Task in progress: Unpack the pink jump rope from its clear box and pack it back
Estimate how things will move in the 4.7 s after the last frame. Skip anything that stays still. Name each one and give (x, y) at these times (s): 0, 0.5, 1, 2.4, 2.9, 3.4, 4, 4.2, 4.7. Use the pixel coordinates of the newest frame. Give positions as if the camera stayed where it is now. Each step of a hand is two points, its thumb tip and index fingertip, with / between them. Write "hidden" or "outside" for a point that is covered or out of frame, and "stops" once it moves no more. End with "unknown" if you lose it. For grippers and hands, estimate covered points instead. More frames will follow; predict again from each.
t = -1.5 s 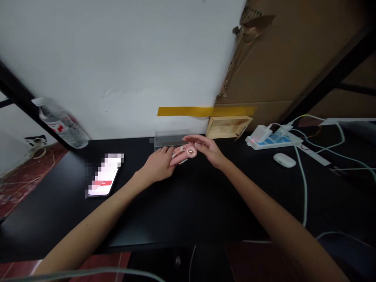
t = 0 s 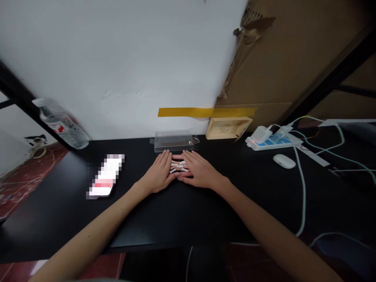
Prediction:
pink jump rope: (179, 166) (176, 165) (196, 163) (199, 160) (201, 158) (200, 161) (197, 158) (191, 157) (183, 155)
clear plastic box: (173, 140) (173, 142) (166, 147) (168, 158) (169, 157) (171, 159) (171, 158) stops
left hand: (178, 173)/(174, 154) (163, 157)/(162, 146) (161, 154)/(158, 142) (160, 168)/(164, 154) (164, 167)/(167, 154) (164, 169)/(168, 155) (168, 168)/(170, 154) (166, 167)/(168, 153) (166, 166)/(168, 152)
right hand: (178, 179)/(178, 156) (175, 176)/(174, 160) (196, 172)/(194, 159) (199, 169)/(197, 152) (200, 167)/(199, 150) (201, 171)/(197, 155) (205, 161)/(204, 145) (201, 158)/(197, 146) (194, 154)/(189, 144)

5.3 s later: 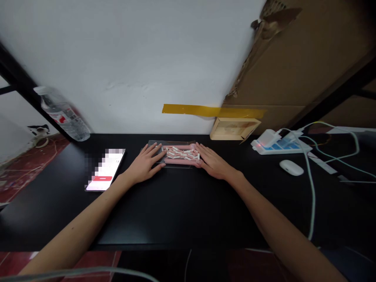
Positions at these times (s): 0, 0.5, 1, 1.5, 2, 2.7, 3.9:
right hand: (197, 161)/(193, 144) (197, 163)/(191, 147) (193, 165)/(188, 147) (192, 168)/(187, 148) (186, 166)/(186, 143) (199, 157)/(200, 139) (199, 173)/(196, 147)

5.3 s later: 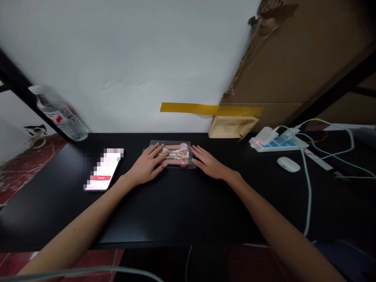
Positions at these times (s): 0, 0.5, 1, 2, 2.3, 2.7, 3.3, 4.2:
pink jump rope: (173, 155) (173, 155) (173, 155) (173, 154) (174, 153) (174, 148) (174, 142) (173, 148)
clear plastic box: (171, 154) (171, 154) (171, 153) (171, 153) (172, 152) (173, 147) (173, 141) (172, 147)
left hand: (165, 164)/(170, 152) (164, 164)/(170, 152) (163, 163)/(169, 152) (162, 161)/(165, 147) (164, 160)/(166, 146) (164, 155)/(166, 142) (167, 165)/(169, 153) (159, 158)/(161, 153)
right hand: (192, 161)/(188, 147) (197, 154)/(194, 146) (196, 153)/(191, 150) (188, 163)/(188, 143) (189, 162)/(189, 142) (192, 160)/(194, 140) (178, 178)/(176, 159) (195, 157)/(192, 153)

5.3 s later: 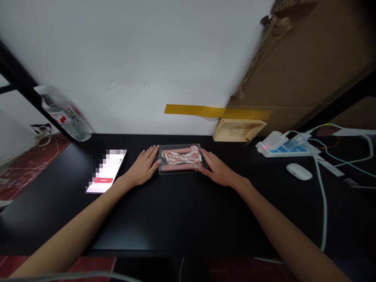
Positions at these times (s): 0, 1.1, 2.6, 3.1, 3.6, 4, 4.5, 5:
clear plastic box: (180, 158) (182, 158) (182, 158) (182, 158) (182, 159) (180, 157) (175, 159) (172, 157)
left hand: (160, 161)/(159, 147) (164, 167)/(164, 154) (164, 168)/(163, 155) (170, 171)/(166, 156) (160, 159)/(165, 154) (171, 169)/(169, 154) (172, 173)/(166, 152) (167, 171)/(168, 150)
right hand: (198, 170)/(198, 148) (197, 165)/(194, 152) (197, 166)/(196, 153) (197, 166)/(194, 147) (199, 162)/(197, 144) (198, 162)/(197, 144) (200, 163)/(193, 160) (198, 164)/(192, 149)

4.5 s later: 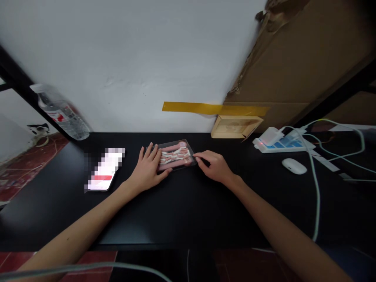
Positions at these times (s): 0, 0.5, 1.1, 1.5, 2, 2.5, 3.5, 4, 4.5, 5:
right hand: (198, 159)/(191, 156) (196, 160)/(190, 145) (192, 169)/(190, 150) (192, 170)/(190, 151) (195, 164)/(191, 150) (194, 163)/(189, 150) (194, 161)/(189, 148) (193, 164)/(186, 149) (192, 160)/(187, 154) (192, 157)/(191, 156)

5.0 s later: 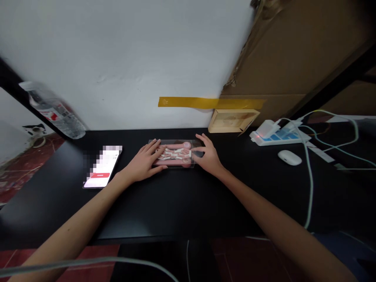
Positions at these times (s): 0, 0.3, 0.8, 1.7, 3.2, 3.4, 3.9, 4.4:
pink jump rope: (175, 154) (180, 154) (190, 152) (197, 148) (175, 158) (176, 158) stops
clear plastic box: (170, 154) (169, 153) (164, 152) (159, 145) (171, 133) stops
left hand: (165, 167)/(167, 146) (163, 166)/(164, 145) (156, 164)/(156, 143) (155, 156)/(152, 138) (170, 167)/(170, 149) (170, 168)/(171, 149) (170, 169)/(170, 146) (170, 170)/(169, 149)
right hand: (189, 152)/(189, 151) (197, 150)/(196, 150) (211, 153)/(207, 146) (198, 157)/(193, 141) (177, 169)/(174, 148) (182, 169)/(178, 146) (186, 170)/(183, 141) (185, 168)/(183, 143)

